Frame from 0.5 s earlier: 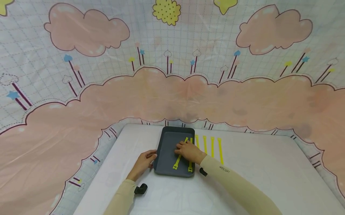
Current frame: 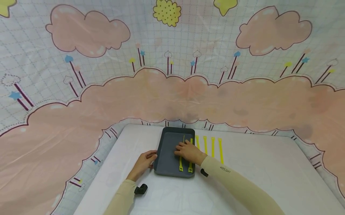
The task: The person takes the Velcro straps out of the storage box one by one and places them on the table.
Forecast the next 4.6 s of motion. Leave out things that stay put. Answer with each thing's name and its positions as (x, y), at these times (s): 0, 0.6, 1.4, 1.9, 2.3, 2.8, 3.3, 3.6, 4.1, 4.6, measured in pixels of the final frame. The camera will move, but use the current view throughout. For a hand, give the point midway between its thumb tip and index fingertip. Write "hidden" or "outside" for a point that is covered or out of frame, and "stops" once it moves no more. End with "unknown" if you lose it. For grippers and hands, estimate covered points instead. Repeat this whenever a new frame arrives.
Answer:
yellow Velcro strap: (181, 153) (179, 151) (178, 147) (182, 146) (188, 142) (194, 141) (201, 141) (204, 143) (211, 145) (219, 148)
right hand: (174, 155) (174, 151) (177, 147) (180, 146) (185, 144) (190, 142) (196, 140) (201, 139) (207, 141) (215, 143)

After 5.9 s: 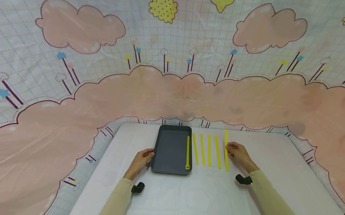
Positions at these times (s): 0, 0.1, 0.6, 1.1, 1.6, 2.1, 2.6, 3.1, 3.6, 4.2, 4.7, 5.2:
right hand: (222, 146) (223, 146) (222, 149) (223, 149) (224, 146) (223, 144) (215, 141) (208, 143) (199, 147) (192, 149) (187, 152) (183, 153)

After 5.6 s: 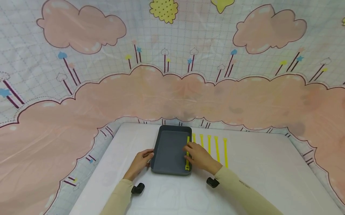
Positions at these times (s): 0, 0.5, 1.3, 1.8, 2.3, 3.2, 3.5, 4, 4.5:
yellow Velcro strap: (188, 153) (188, 153) (188, 153) (185, 152) (184, 152) (184, 151) (183, 152) (180, 151) (180, 150)

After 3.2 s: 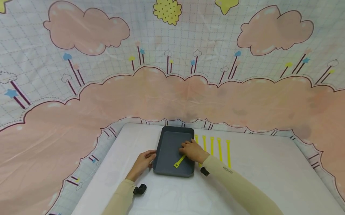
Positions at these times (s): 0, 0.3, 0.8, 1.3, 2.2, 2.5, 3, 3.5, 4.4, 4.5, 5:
yellow Velcro strap: (187, 153) (185, 153) (182, 152) (182, 151) (191, 146) (196, 144) (205, 142) (213, 147) (227, 150) (229, 150) (236, 151)
right hand: (179, 152) (178, 153) (178, 151) (180, 150) (188, 147) (192, 144) (200, 141) (209, 142) (224, 146) (226, 146) (232, 147)

